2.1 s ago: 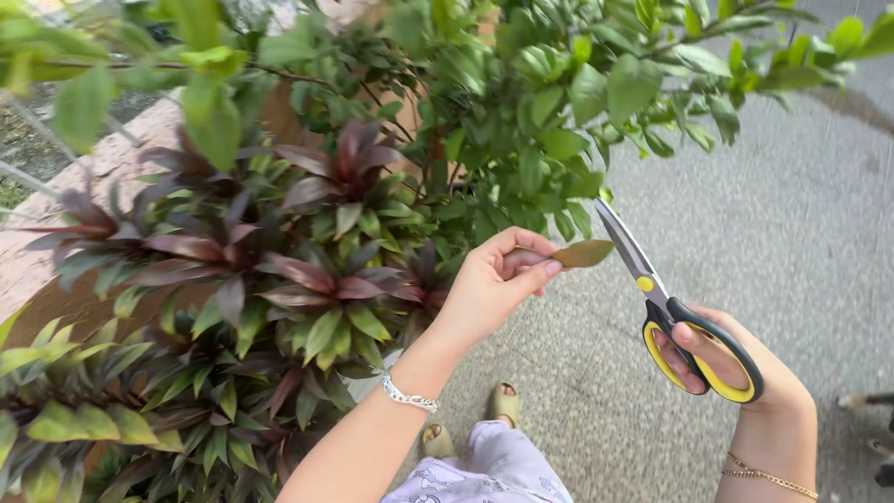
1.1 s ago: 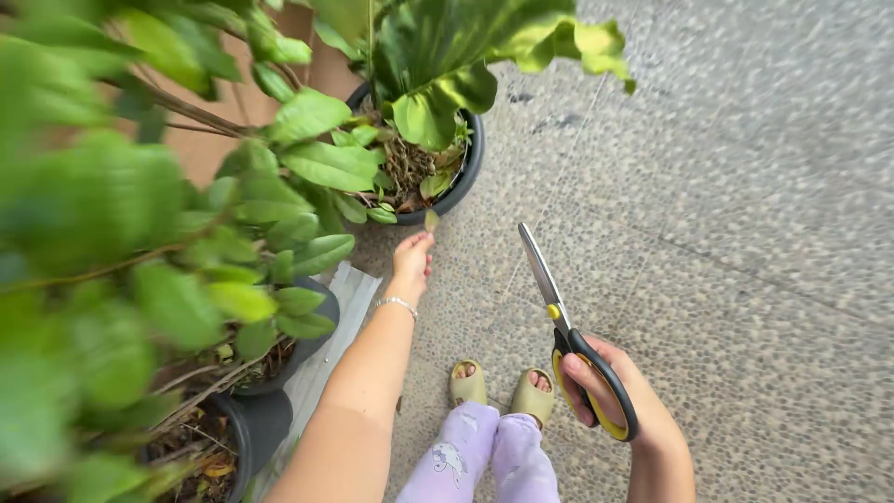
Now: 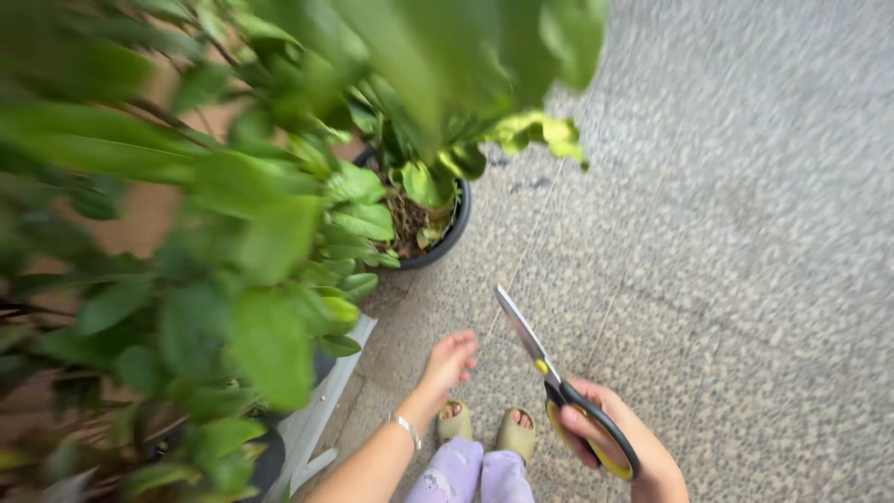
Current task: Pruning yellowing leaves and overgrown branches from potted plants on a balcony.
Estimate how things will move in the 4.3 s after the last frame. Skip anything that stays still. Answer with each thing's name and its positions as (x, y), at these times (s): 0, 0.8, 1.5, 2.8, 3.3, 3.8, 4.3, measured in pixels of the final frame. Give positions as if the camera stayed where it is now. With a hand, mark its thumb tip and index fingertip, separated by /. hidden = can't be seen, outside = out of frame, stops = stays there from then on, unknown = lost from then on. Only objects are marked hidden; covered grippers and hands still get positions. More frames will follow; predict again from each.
black and yellow scissors: (542, 367) hidden hidden hidden hidden (385, 52) (709, 332)

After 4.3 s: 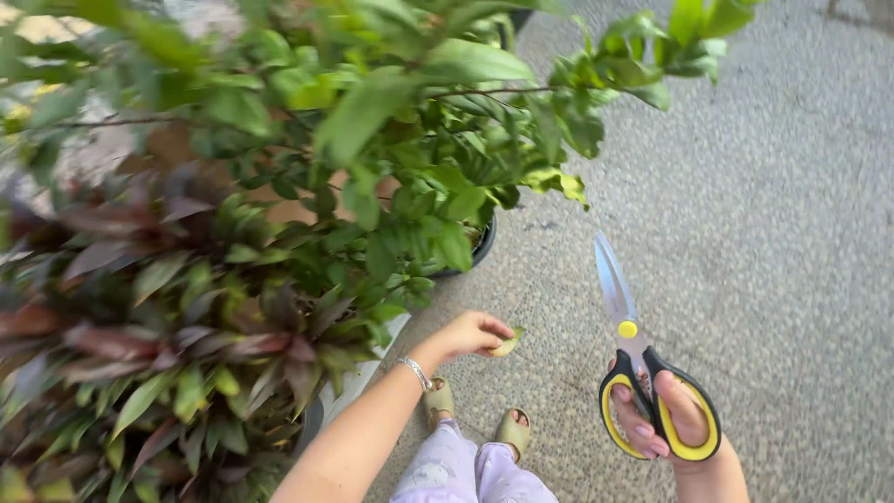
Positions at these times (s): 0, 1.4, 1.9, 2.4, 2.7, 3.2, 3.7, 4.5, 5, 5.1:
black and yellow scissors: (627, 330) (534, 360) (549, 357) (505, 379) (383, 493) outside outside outside outside outside
left hand: (501, 347)/(512, 339) (485, 296)/(478, 282) (535, 404)/(535, 392) (459, 379)/(466, 364) outside/(379, 491) outside outside outside outside outside
right hand: (671, 376)/(626, 399) (540, 383)/(531, 398) (557, 387)/(562, 407) (518, 423)/(533, 436) outside outside outside outside outside outside

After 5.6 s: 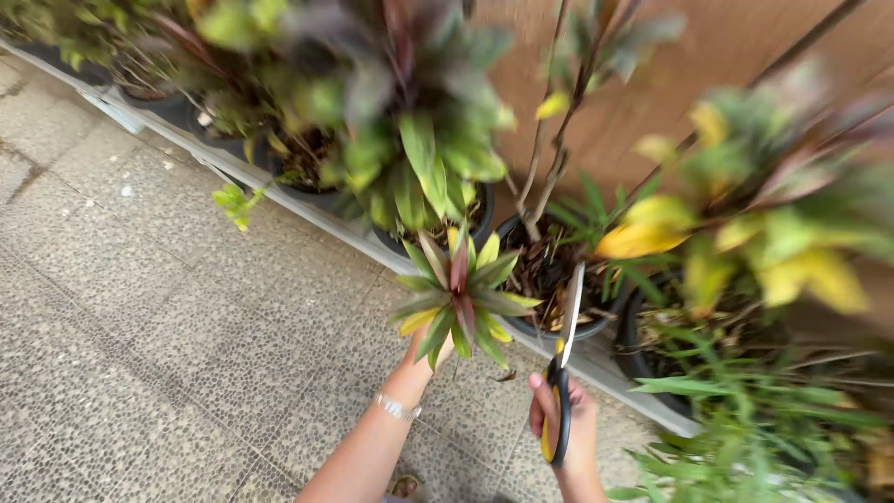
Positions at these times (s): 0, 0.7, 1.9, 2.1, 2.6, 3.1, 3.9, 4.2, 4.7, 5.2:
black and yellow scissors: (562, 348) (553, 331) (482, 296) (460, 256) (447, 240) (442, 238) (479, 319) (486, 316) (602, 286) (617, 285)
left hand: (460, 308)/(466, 306) (493, 170)/(495, 161) (442, 183)/(428, 166) (439, 172)/(429, 160) (457, 205)/(447, 190) (469, 211)/(459, 200) (440, 214)/(444, 207) (438, 221)/(447, 206) (478, 299)/(479, 288) (612, 248)/(601, 212)
right hand: (531, 377)/(537, 396) (529, 353)/(532, 360) (482, 327)/(477, 336) (455, 283)/(452, 300) (439, 232)/(428, 254) (429, 246)/(424, 251) (484, 340)/(484, 359) (491, 341)/(490, 359) (616, 323)/(580, 334) (604, 312)/(589, 327)

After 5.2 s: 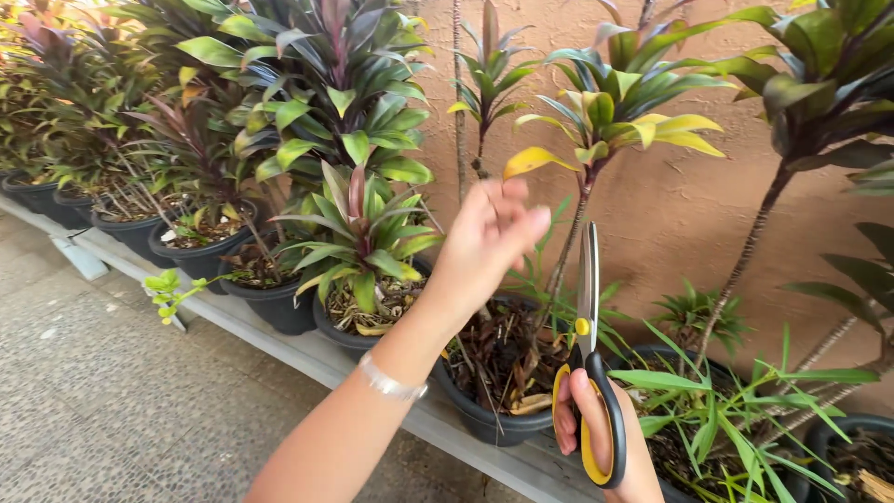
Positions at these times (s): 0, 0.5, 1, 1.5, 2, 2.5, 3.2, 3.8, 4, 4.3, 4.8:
black and yellow scissors: (584, 327) (572, 307) (596, 298) (601, 298) (607, 296) (634, 306) (645, 338) (644, 328) (638, 330) (652, 325) (650, 327)
long yellow-orange leaf: (531, 161) (513, 182) (511, 227) (511, 247) (519, 249) (533, 277) (520, 353) stops
cordyline stalk with green and yellow leaves: (617, 101) (617, 101) (617, 101) (617, 101) (617, 101) (617, 101) (617, 101) (631, 131) (650, 136) (643, 129) (653, 132)
left hand: (540, 220)/(524, 194) (548, 180)/(549, 172) (547, 220)/(547, 213) (542, 238)/(541, 231) (545, 243)/(543, 232) (533, 295)/(536, 269) (575, 217)/(557, 181) (610, 187)/(614, 177) (626, 198)/(630, 182) (609, 198)/(596, 182) (615, 186)/(613, 182)
right hand: (575, 367)/(562, 399) (568, 349)/(549, 378) (590, 342)/(578, 370) (593, 341)/(596, 366) (596, 340)/(604, 362) (622, 352)/(615, 381) (618, 379)/(610, 403) (619, 364)/(622, 394) (609, 366)/(617, 391) (618, 362)/(626, 390) (618, 362)/(628, 400)

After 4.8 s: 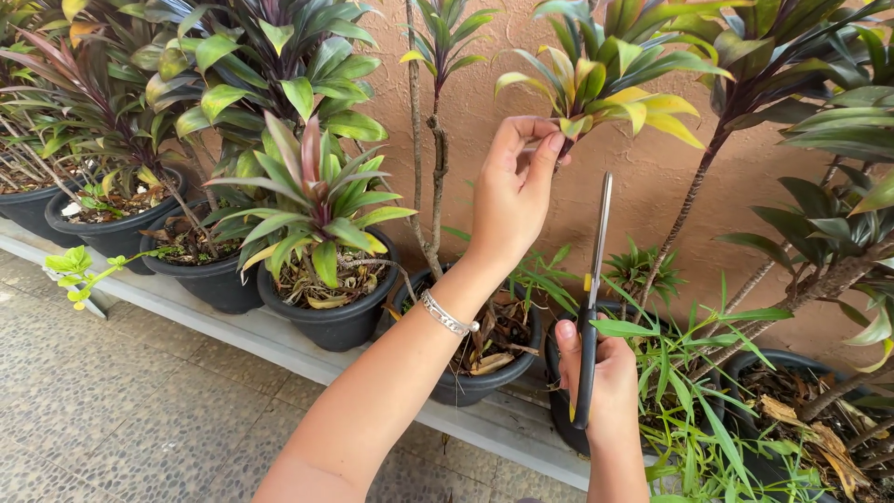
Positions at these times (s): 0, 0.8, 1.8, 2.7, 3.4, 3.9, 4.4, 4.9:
black and yellow scissors: (591, 284) (587, 287) (580, 291) (587, 312) (581, 312) (584, 319) (582, 296) (577, 354)
cordyline stalk with green and yellow leaves: (598, 77) (588, 54) (576, 83) (539, 157) (550, 165) (535, 194) (529, 94) (538, 212)
left hand: (558, 138)/(557, 134) (492, 250)/(489, 248) (561, 156)/(547, 122) (511, 226)/(504, 200) (532, 231)/(525, 203) (510, 223)/(519, 183) (496, 162)/(519, 143) (509, 207)/(521, 197)
right hand: (561, 321)/(569, 356) (560, 325)/(565, 346) (551, 328)/(567, 359) (556, 329)/(569, 353) (551, 330)/(561, 347) (554, 335)/(560, 335) (550, 335)/(558, 347) (553, 338)/(557, 331)

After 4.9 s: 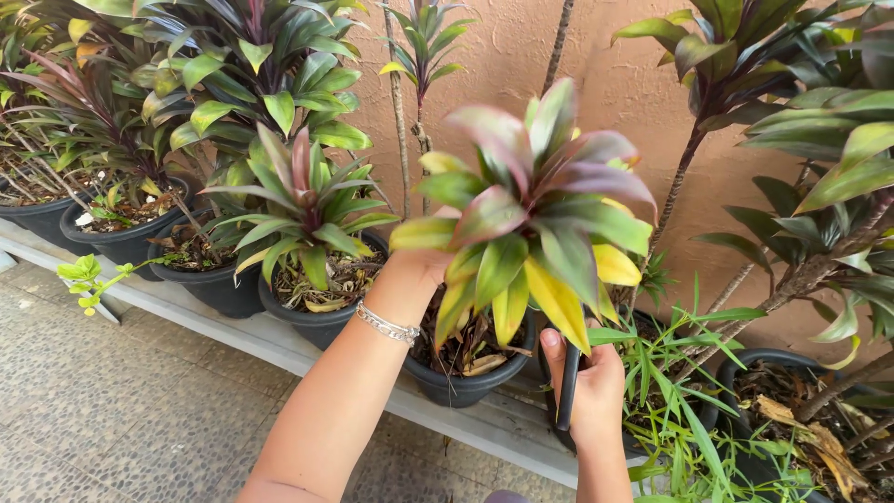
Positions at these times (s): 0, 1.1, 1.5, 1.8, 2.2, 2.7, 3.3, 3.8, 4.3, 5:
black and yellow scissors: (571, 349) (574, 299) (573, 299) (558, 295) (554, 280) (538, 295) (540, 298) (547, 296) stops
cordyline stalk with green and yellow leaves: (528, 207) (409, 261) (483, 136) (498, 119) (510, 124) (492, 131) (492, 130) (493, 141) (499, 143) (503, 173)
left hand: (496, 202)/(509, 192) (475, 189)/(492, 179) (471, 175)/(489, 164) (481, 163)/(489, 143) (487, 156)/(484, 134) (475, 165)/(469, 135) (469, 168)/(470, 138) (473, 159)/(481, 145) (484, 166)/(488, 143) (504, 158)/(515, 130)
right hand: (546, 334)/(551, 326) (537, 339)/(550, 341) (539, 338)/(554, 346) (529, 335)/(546, 340) (539, 327)/(546, 348) (542, 347)/(552, 375) (546, 350)/(557, 372) (554, 347)/(570, 374) (558, 352)/(578, 378) (554, 359)/(570, 382)

